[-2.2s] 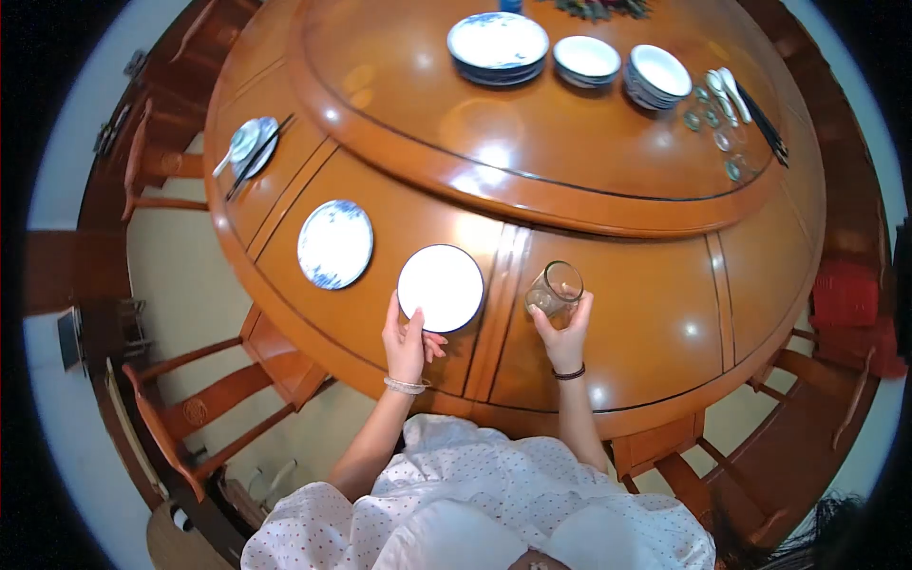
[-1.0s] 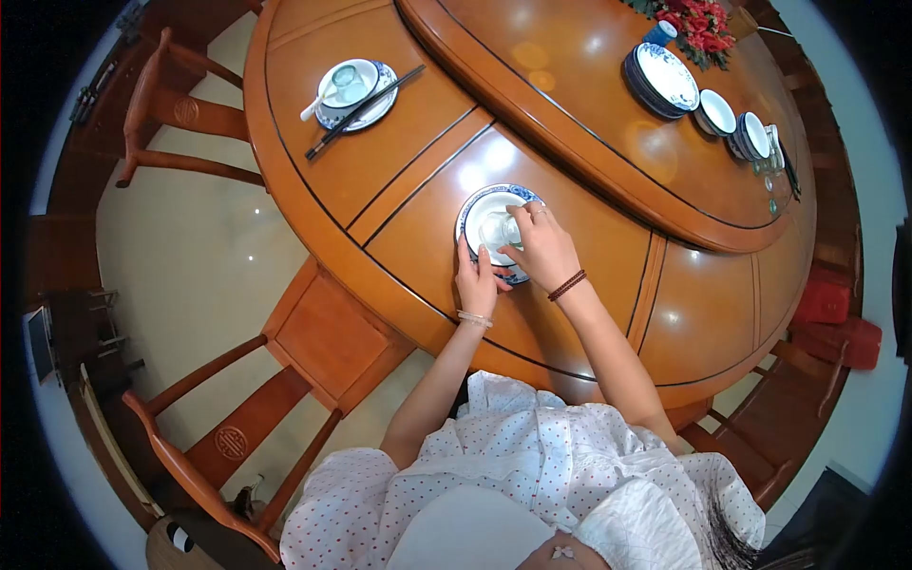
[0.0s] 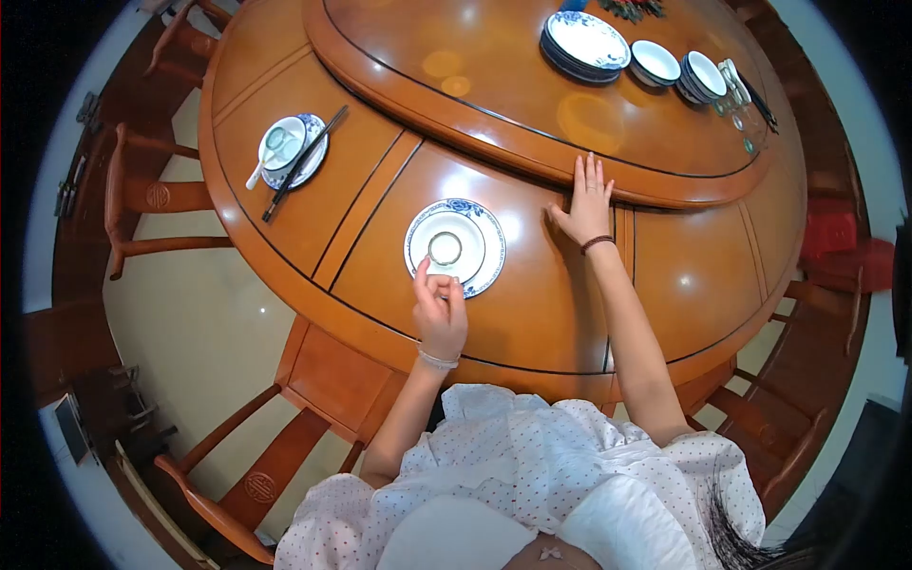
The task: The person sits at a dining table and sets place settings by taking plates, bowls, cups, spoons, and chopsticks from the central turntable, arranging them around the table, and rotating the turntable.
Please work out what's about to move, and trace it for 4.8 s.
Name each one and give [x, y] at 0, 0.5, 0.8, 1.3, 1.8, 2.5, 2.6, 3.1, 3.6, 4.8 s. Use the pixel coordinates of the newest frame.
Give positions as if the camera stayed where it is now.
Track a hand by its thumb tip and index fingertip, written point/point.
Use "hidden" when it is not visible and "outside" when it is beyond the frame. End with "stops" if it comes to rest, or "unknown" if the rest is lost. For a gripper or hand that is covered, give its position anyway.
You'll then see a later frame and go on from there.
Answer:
round wooden turntable: [556, 71] [562, 56] [569, 56] [554, 73] stops
white ceramic spoon: [730, 81] [730, 81] [730, 81] [730, 81] [730, 81] [729, 97] [727, 97] [725, 97] [727, 95] [700, 240]
pair of black chopsticks: hidden hidden hidden hidden [772, 150] [757, 141] [757, 141] [756, 141] [753, 140] [721, 235]
left hand: [453, 283]/[425, 256] [467, 316]/[443, 289] [498, 329]/[477, 303] [690, 274]/[693, 268] [771, 225]/[767, 221] [724, 115]/[709, 94] [723, 113]/[705, 95] [715, 115]/[704, 111] [718, 115]/[708, 105] [688, 287]/[679, 278]
right hand: [554, 203]/[583, 157] [533, 197]/[543, 151] [523, 168]/[519, 140] [719, 229]/[721, 227] [755, 193]/[762, 188] [745, 153]/[751, 150] [744, 153]/[749, 152] [745, 152]/[753, 154] [742, 152]/[753, 154] [703, 287]/[696, 281]

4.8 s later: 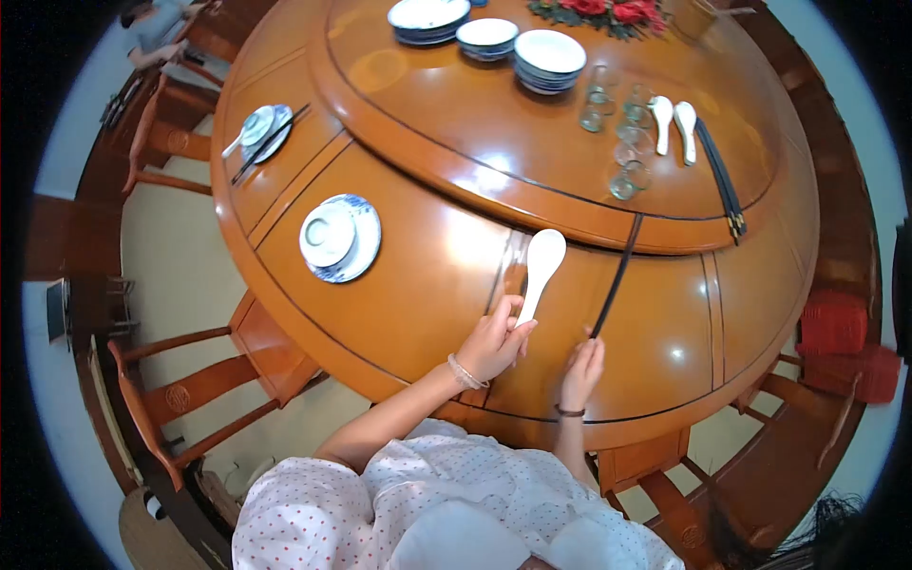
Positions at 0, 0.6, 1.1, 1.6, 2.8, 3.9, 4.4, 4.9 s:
round wooden turntable: [556, 93] [556, 93] [556, 93] [556, 93] [543, 73] [558, 65] [543, 85] [546, 116]
white ceramic spoon: [540, 268] [280, 225] [304, 226] [310, 228] [294, 238] stops
pair of black chopsticks: [616, 279] [358, 280] [348, 264] [348, 262] [347, 255] stops
blue and white floral plate: [428, 13] [428, 13] [428, 13] [428, 13] [428, 13] [428, 13] [428, 13] [460, 75]
left hand: [529, 326]/[523, 313] [262, 260]/[268, 252] [276, 250]/[282, 244] [280, 252]/[284, 246] [242, 229]/[230, 204] [408, 294]/[395, 272] [430, 98]/[412, 95] [447, 108]/[451, 107]
right hand: [588, 341]/[582, 331] [370, 310]/[357, 305] [343, 289]/[338, 285] [340, 280]/[339, 286] [457, 213]/[467, 180] [532, 243]/[532, 212] [573, 259]/[588, 233] [602, 263]/[614, 241]

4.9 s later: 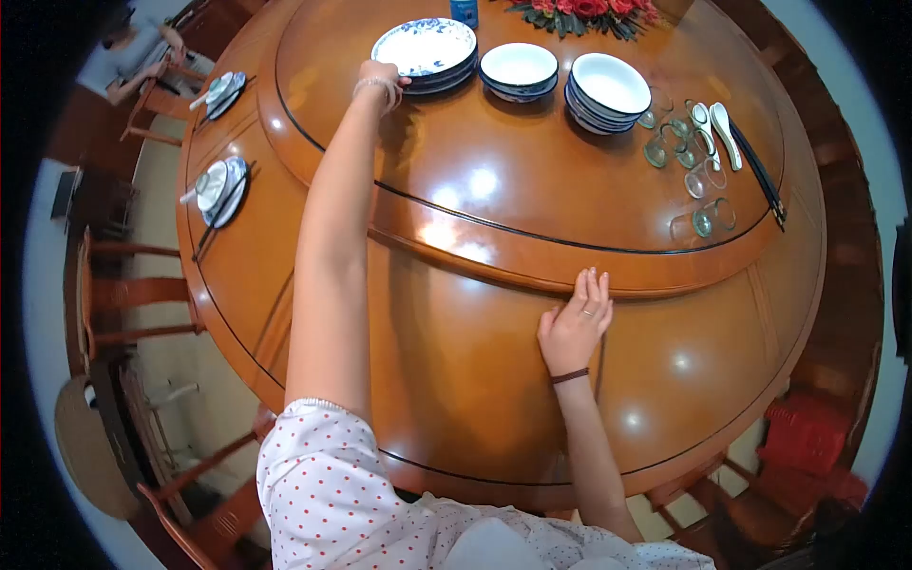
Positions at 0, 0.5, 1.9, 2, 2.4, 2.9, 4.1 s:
blue and white floral plate: [423, 47] [432, 63] [290, 323] stops
small white bowl with dark rim: [517, 64] [517, 64] [517, 64] [517, 64] [517, 64] [524, 115] [321, 344]
left hand: [390, 68]/[397, 71] [402, 84]/[405, 83] [268, 358]/[263, 346] [260, 356]/[260, 349] [377, 239]/[362, 216] [577, 134]/[568, 122] [309, 395]/[314, 375]
right hand: [561, 310]/[585, 273] [597, 321]/[615, 288] [403, 331]/[426, 359] [450, 306]/[464, 339] [560, 233]/[574, 225] [593, 254]/[596, 237] [345, 344]/[338, 336]

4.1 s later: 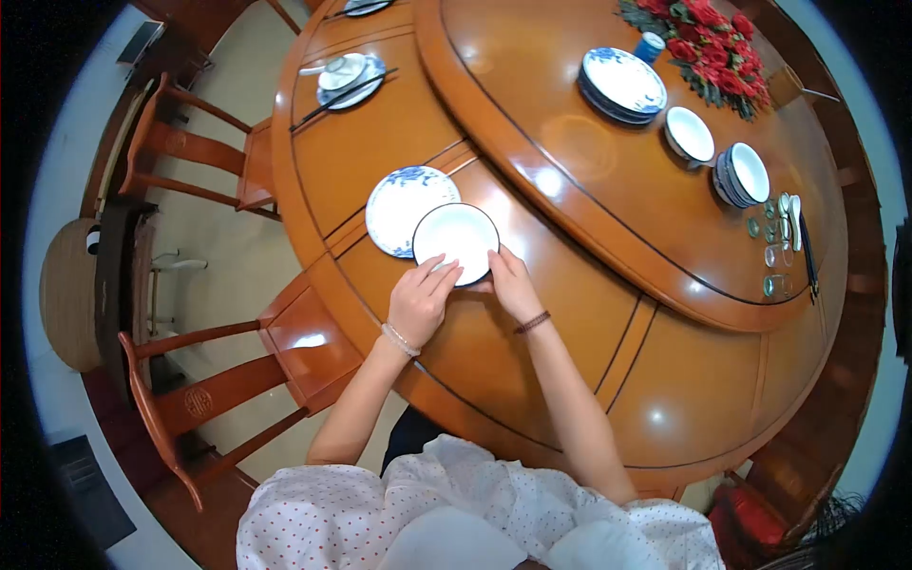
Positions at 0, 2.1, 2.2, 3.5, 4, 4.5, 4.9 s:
small white bowl with dark rim: [456, 244] [408, 210] stops
small clear glass cup: [775, 286] [763, 286] [760, 283] [685, 249] [648, 274] [418, 226] [407, 202]
white ceramic spoon: [785, 217] [785, 217] [785, 217] [730, 191] [706, 262] [518, 255] [449, 243]
left hand: [444, 284]/[458, 269] [761, 306]/[773, 270] [762, 304]/[772, 266] [692, 269]/[690, 238] [641, 258]/[654, 265] [427, 234]/[405, 195] [415, 214]/[400, 181]
right hand: [486, 251]/[476, 242] [676, 285]/[707, 270] [674, 287]/[702, 269] [725, 210]/[732, 216] [677, 289]/[675, 294] [484, 298]/[487, 303] [425, 294]/[429, 299]

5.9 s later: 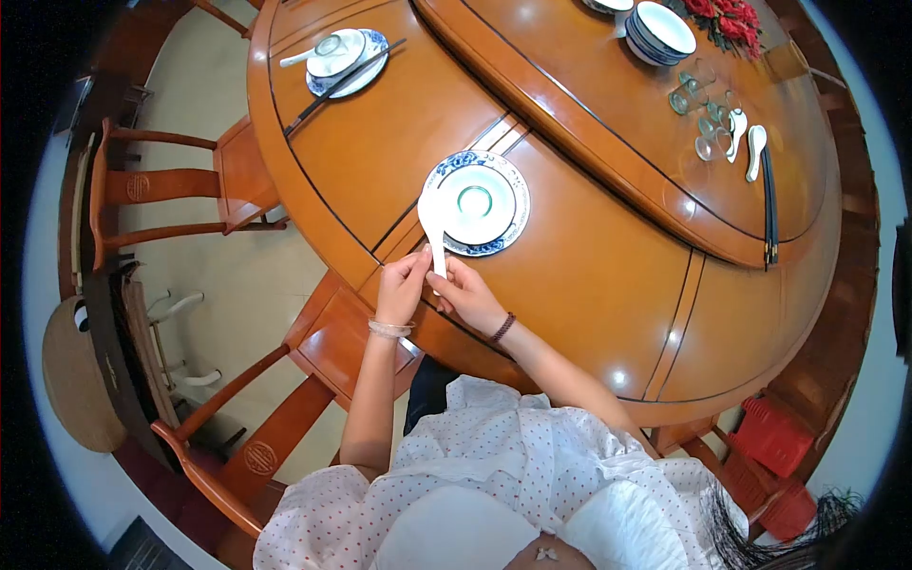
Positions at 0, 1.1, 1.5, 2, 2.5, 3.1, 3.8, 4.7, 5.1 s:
white ceramic spoon: [433, 225] [439, 204] [442, 226] stops
pair of black chopsticks with gold bands: [771, 213] [771, 213] [771, 213] [771, 213] [767, 212] [761, 232] [736, 286] [511, 226] [507, 221]
left hand: [423, 250]/[435, 258] [446, 222]/[429, 232] [530, 233]/[527, 227] [765, 287]/[763, 276] [766, 246]/[756, 243] [764, 279]/[751, 280] [713, 331]/[711, 330] [461, 279]/[469, 282] [456, 277]/[465, 280]
right hand: [427, 276]/[425, 274] [488, 303]/[483, 302] [670, 301]/[661, 316] [777, 272]/[782, 270] [768, 267]/[772, 262] [754, 284]/[756, 280] [739, 319]/[730, 312] [526, 189]/[531, 202] [517, 190]/[529, 203]

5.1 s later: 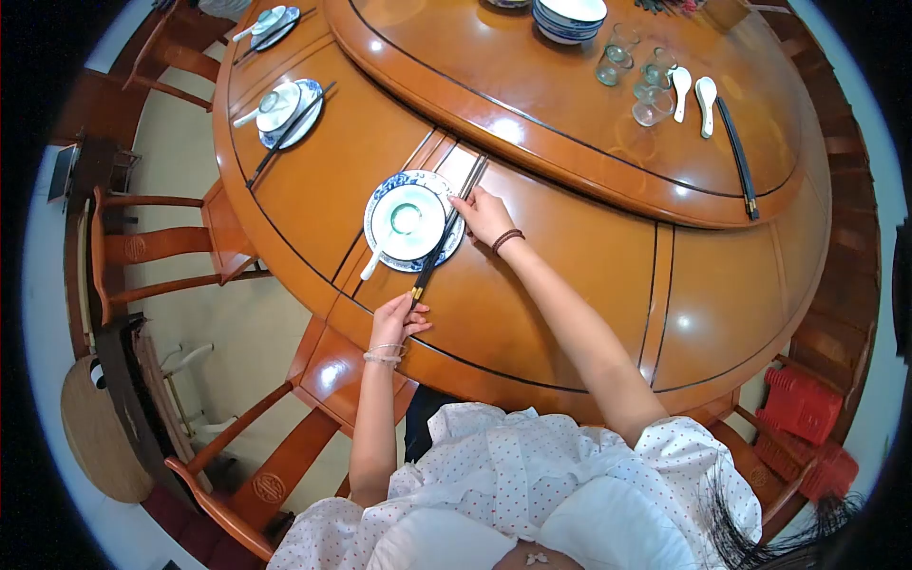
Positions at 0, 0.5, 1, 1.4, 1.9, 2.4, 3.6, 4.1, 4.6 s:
round wooden turntable: [584, 85] [584, 85] [595, 38] [597, 48] [589, 63] [595, 82] stops
pair of black chopsticks with gold bands: [447, 231] [450, 231] [489, 256] stops
blue and white floral plate: outside outside outside outside outside outside [602, 307] [563, 298] [558, 291]
left hand: [407, 293]/[419, 296] [406, 292]/[417, 295] [357, 310]/[377, 326] [496, 362]/[504, 379] [552, 214]/[535, 205] [523, 14]/[498, 26] [599, 342]/[577, 334] [559, 331]/[532, 327] [548, 331]/[512, 333]
right hand: [449, 199]/[468, 209] [464, 199]/[484, 206] [562, 189]/[576, 144] [584, 185]/[586, 148] [629, 214]/[632, 178] [659, 226]/[667, 183] [671, 251]/[675, 218] [600, 284]/[593, 267] [601, 278]/[597, 261]

